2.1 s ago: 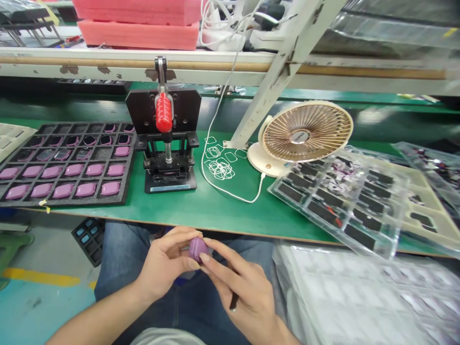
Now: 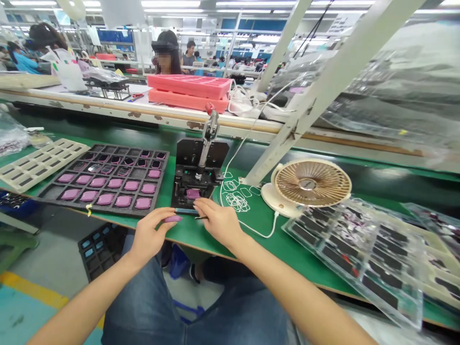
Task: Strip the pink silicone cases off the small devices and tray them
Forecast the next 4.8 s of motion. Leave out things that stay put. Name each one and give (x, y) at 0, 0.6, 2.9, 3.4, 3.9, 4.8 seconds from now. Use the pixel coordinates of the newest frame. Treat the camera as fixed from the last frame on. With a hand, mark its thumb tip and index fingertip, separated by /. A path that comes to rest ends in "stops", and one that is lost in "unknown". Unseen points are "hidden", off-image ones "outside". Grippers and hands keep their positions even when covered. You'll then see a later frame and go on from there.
small purple device: (193, 194) (211, 207) (136, 174) stops
small purple device: hidden hidden hidden hidden (238, 268) (228, 261)
black tweezers: (201, 218) (218, 222) (264, 208) (279, 267) (286, 281) (268, 301)
left hand: (174, 219)/(179, 216) (192, 202)/(200, 198) unknown
right hand: (200, 205)/(196, 201) (218, 214)/(210, 202) (240, 201)/(236, 208) (327, 264)/(263, 250) (270, 275)/(262, 264) (238, 274)/(238, 263)

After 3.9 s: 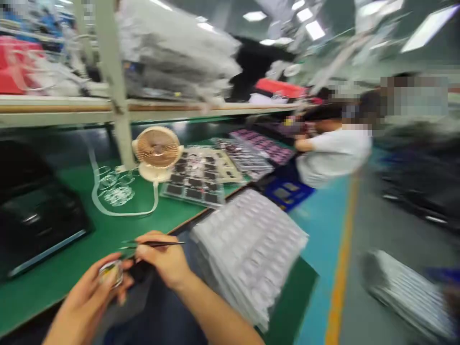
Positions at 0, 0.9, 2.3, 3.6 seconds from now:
small purple device: (111, 274) (99, 277) (86, 295) hidden
black tweezers: (153, 244) (139, 280) hidden hidden
left hand: (122, 262)/(123, 252) (110, 264)/(115, 248) (80, 287)/(87, 270) unknown
right hand: (136, 254)/(134, 246) (116, 278)/(99, 277) (173, 194)/(167, 194) (195, 163)/(199, 161)

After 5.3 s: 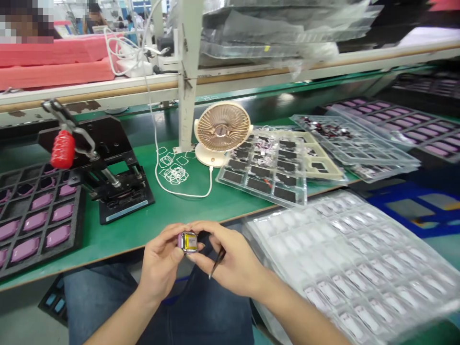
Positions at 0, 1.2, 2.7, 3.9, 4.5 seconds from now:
small purple device: (188, 241) (232, 273) (170, 259) (161, 244) (123, 216)
black tweezers: (216, 263) (389, 247) (208, 292) (180, 269) (161, 188)
left hand: (180, 248)/(178, 230) (237, 270)/(232, 257) (172, 278)/(166, 246) (156, 241)/(158, 231) (122, 222)/(127, 215)
right hand: (190, 253)/(189, 229) (351, 232)/(358, 241) (182, 271)/(170, 263) (164, 251)/(170, 259) (126, 181)/(124, 168)

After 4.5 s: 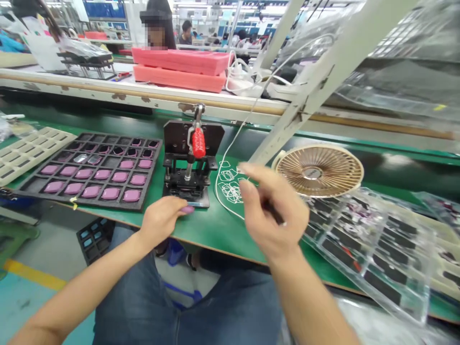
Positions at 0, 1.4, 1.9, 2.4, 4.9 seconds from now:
small purple device: hidden (219, 225) (150, 189) (101, 163) (101, 163)
black tweezers: (273, 211) (231, 251) hidden hidden hidden
black foam tray of purple devices: (97, 172) (97, 172) (97, 172) (97, 172) (104, 178)
left hand: (184, 214)/(191, 210) (185, 195)/(194, 188) (191, 200)/(192, 189) unknown
right hand: (235, 187)/(232, 175) (220, 232)/(216, 215) (100, 167)/(106, 160) (126, 114)/(138, 118) (142, 197)/(148, 194)

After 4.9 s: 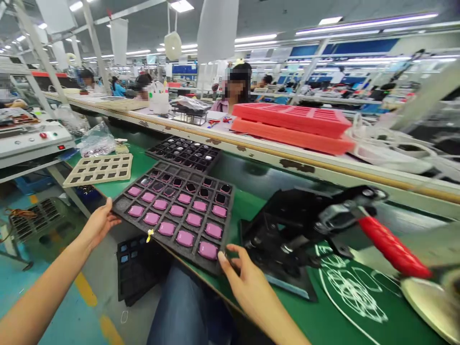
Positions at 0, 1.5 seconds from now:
black foam tray of purple devices: (175, 211) (148, 201)
left hand: (112, 200)/(113, 201) (120, 212)/(120, 210)
right hand: (219, 254)/(220, 248) (206, 202)/(212, 202)

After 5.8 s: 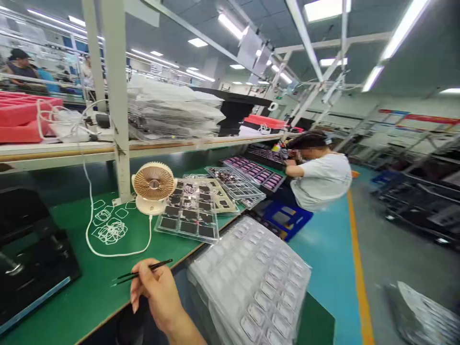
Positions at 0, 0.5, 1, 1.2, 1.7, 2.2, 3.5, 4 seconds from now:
small purple device: hidden outside outside outside (83, 335) (76, 335) (71, 340) (63, 332)
black tweezers: (144, 271) (144, 318) outside (136, 344) (131, 332) (122, 336) (121, 322) (126, 297)
right hand: (142, 263)/(132, 272) (132, 319)/(128, 309) outside (105, 344)/outside (103, 331)/(86, 335) (96, 333)/(78, 338) (92, 331)/(78, 333) (108, 303)/(106, 298)

